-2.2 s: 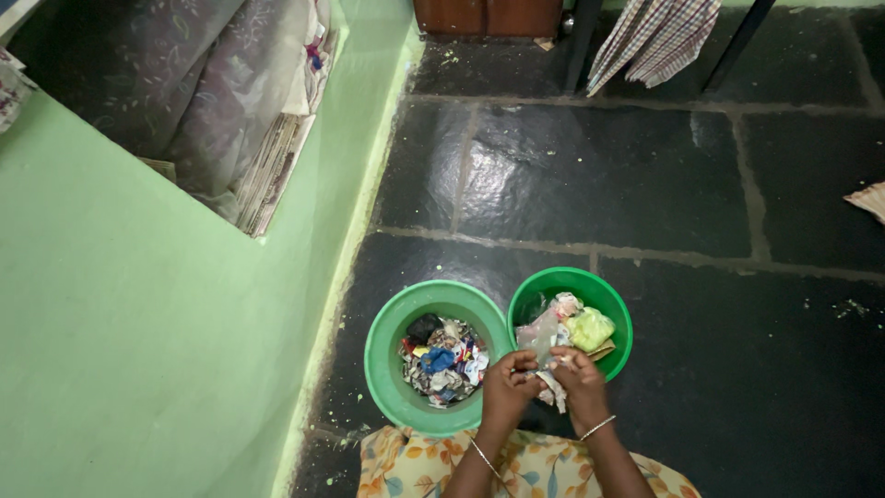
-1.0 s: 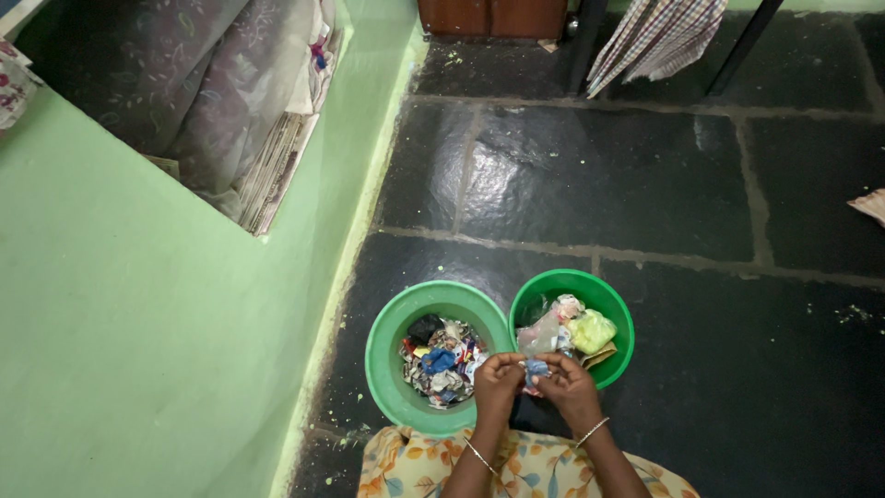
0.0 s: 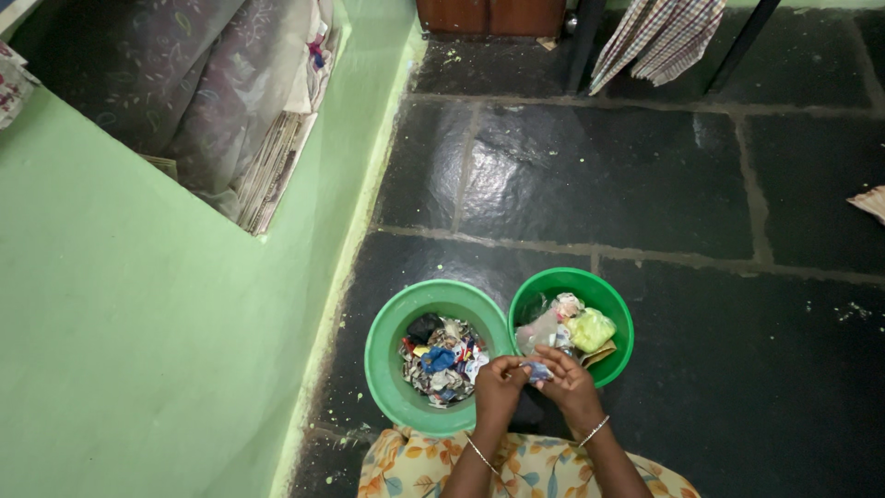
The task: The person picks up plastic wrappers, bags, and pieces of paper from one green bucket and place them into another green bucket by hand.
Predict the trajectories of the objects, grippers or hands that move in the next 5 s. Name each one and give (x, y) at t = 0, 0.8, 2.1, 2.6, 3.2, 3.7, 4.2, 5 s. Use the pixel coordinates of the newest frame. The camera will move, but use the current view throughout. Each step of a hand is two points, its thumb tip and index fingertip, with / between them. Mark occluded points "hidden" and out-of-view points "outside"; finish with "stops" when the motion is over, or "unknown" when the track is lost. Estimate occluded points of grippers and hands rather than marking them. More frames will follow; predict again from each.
right hand: (537, 382)/(537, 349) (541, 373)/(541, 355) (538, 376)/(536, 363) (540, 371)/(539, 372) (553, 365)/(557, 355) (537, 375)/(537, 359) (545, 372)/(543, 364) (537, 377)/(536, 361)

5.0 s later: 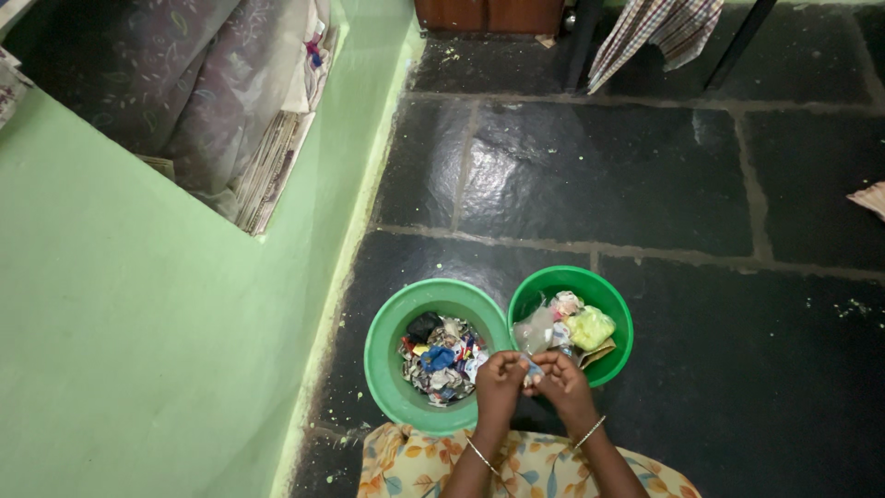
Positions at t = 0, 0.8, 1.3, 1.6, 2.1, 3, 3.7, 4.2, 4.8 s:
small blue and white crumpled paper wrapper: (534, 372) (569, 423) (639, 494) hidden hidden hidden outside outside outside
left hand: (524, 361)/(524, 358) (567, 452)/(573, 449) outside outside outside outside outside outside outside
right hand: (535, 375)/(535, 360) (580, 394)/(551, 387) (663, 457)/(640, 425) outside outside outside outside outside outside

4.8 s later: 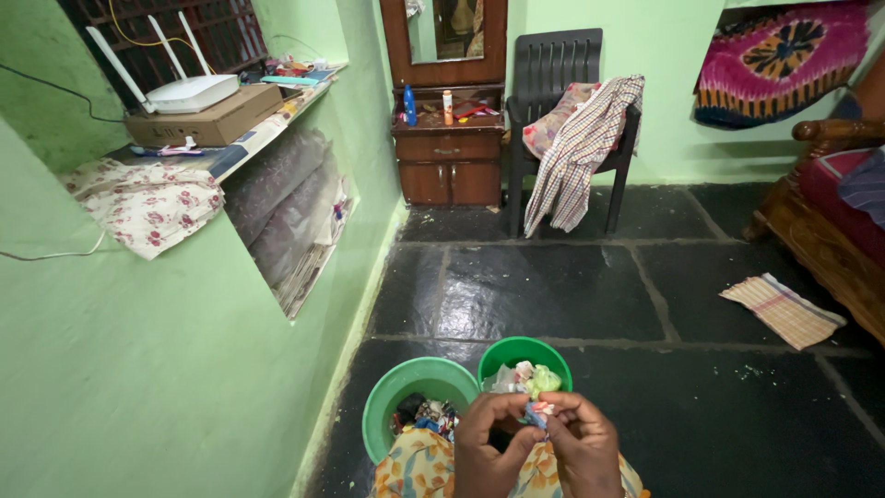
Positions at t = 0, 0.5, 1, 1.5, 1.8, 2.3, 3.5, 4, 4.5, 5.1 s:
left hand: (541, 430)/(527, 404) (518, 422)/(517, 399) (543, 437)/(533, 404) (525, 428)/(511, 389) (533, 428)/(520, 392) (543, 438)/(526, 398) (535, 427)/(531, 417) (536, 431)/(538, 425) (526, 425)/(526, 415) (522, 426)/(511, 399)
right hand: (546, 418)/(544, 399) (529, 430)/(529, 401) (551, 416)/(549, 407) (555, 411)/(534, 396) (531, 431)/(529, 411) (547, 423)/(544, 416) (541, 424)/(537, 412) (553, 422)/(553, 418) (551, 415)/(534, 402) (533, 428)/(532, 419)

